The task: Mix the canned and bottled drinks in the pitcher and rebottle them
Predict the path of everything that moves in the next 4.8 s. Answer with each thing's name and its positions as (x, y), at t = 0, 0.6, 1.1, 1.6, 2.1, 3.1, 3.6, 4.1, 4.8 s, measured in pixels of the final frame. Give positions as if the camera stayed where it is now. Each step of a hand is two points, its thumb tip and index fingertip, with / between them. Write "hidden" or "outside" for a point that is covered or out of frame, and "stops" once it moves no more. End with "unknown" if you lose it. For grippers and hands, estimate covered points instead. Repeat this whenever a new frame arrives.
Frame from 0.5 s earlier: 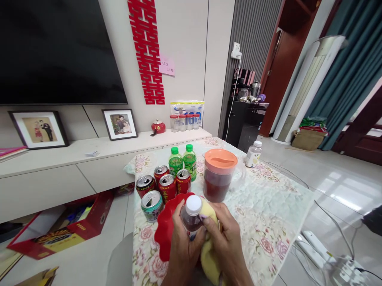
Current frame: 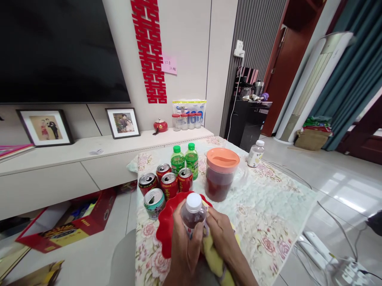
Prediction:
yellow cloth with purple trim: (214, 250) (207, 233) (207, 238) (207, 239) (206, 238) (204, 231) (209, 236) (203, 236) (206, 233)
left hand: (198, 218)/(186, 202) (192, 215)/(181, 201) (191, 217)/(180, 202) (192, 217)/(181, 200) (193, 217)/(178, 203) (193, 217)/(180, 201) (193, 220)/(177, 205) (190, 218)/(181, 202) (191, 218)/(179, 201)
right hand: (205, 209)/(201, 223) (208, 218)/(201, 203) (205, 218)/(197, 215) (206, 211)/(196, 200) (206, 217)/(198, 210) (206, 218)/(200, 202) (203, 218)/(195, 223) (207, 220)/(202, 216) (207, 223)/(203, 216)

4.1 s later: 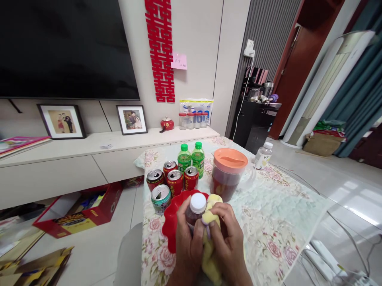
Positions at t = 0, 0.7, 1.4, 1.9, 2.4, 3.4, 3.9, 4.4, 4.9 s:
right hand: (214, 219)/(209, 214) (213, 222)/(210, 214) (208, 217)/(207, 224) (211, 212)/(201, 204) (213, 217)/(209, 202) (214, 217)/(208, 199) (212, 218)/(204, 205) (207, 217)/(197, 211) (215, 216)/(208, 198)

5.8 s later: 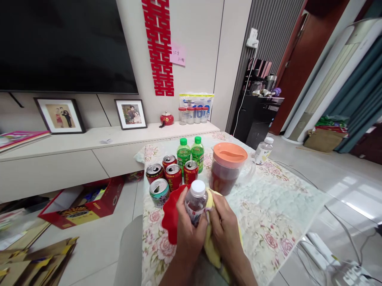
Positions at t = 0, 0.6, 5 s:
yellow cloth with purple trim: (212, 227) (211, 216) (236, 221)
right hand: (210, 206)/(204, 193) (213, 221)/(207, 209) (238, 222)/(232, 208)

